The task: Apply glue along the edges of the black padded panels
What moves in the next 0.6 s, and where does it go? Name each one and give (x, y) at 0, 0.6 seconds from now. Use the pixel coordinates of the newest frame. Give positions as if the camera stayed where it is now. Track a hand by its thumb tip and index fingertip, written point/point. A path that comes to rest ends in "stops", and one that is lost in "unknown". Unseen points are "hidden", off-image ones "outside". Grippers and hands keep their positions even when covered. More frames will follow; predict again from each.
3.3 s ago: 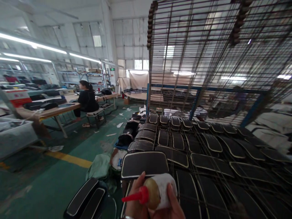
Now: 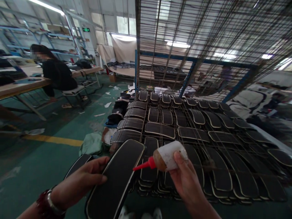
glue bottle with red nozzle: (166, 157) (157, 173)
black padded panel: (116, 178) (110, 183)
left hand: (110, 179)/(120, 164) (109, 171)/(115, 159)
right hand: (176, 153)/(174, 148) (168, 171)/(165, 153)

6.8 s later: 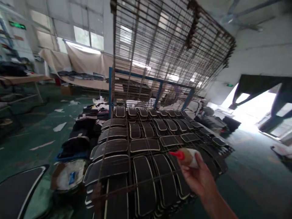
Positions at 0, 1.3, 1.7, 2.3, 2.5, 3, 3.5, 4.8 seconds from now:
glue bottle with red nozzle: (188, 158) (201, 154) (201, 159) (192, 152) (191, 154) (193, 165) (197, 182) (194, 173)
black padded panel: hidden (149, 214) (145, 211) (146, 203) (144, 203) (143, 213) hidden (119, 210)
right hand: (191, 153)/(187, 151) (210, 145)/(200, 143) (210, 150)/(199, 148) (201, 145)/(193, 145) (199, 147)/(191, 146) (201, 157)/(194, 153) (207, 176)/(194, 160) (209, 172)/(194, 154)

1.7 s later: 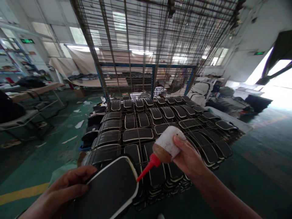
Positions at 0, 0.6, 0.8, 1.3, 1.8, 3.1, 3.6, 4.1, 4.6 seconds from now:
glue bottle with red nozzle: (166, 146) (162, 140) (159, 142) (154, 153) (149, 169) (149, 161) (146, 165) (140, 168) (132, 176)
black padded panel: (109, 191) (103, 186) (102, 186) (99, 193) hidden (85, 189) (86, 186) (82, 187) (73, 190)
left hand: (87, 187)/(95, 174) (97, 189)/(91, 173) (97, 187)/(92, 172) (97, 180)/(95, 169) unknown
right hand: (174, 137)/(169, 135) (169, 132)/(166, 133) (166, 134)/(163, 134) (162, 145)/(160, 141) (157, 164)/(155, 148) (160, 160)/(157, 142) (156, 164)/(155, 145) (150, 169)/(148, 147) (139, 162)/(137, 159)

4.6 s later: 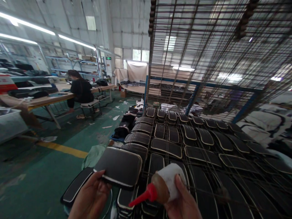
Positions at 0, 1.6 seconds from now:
glue bottle with red nozzle: (165, 185) (163, 178)
black padded panel: (119, 167) (145, 160)
left hand: (107, 171)/(107, 162) (137, 182)/(134, 174)
right hand: (176, 175)/(170, 170) (175, 166)/(165, 163)

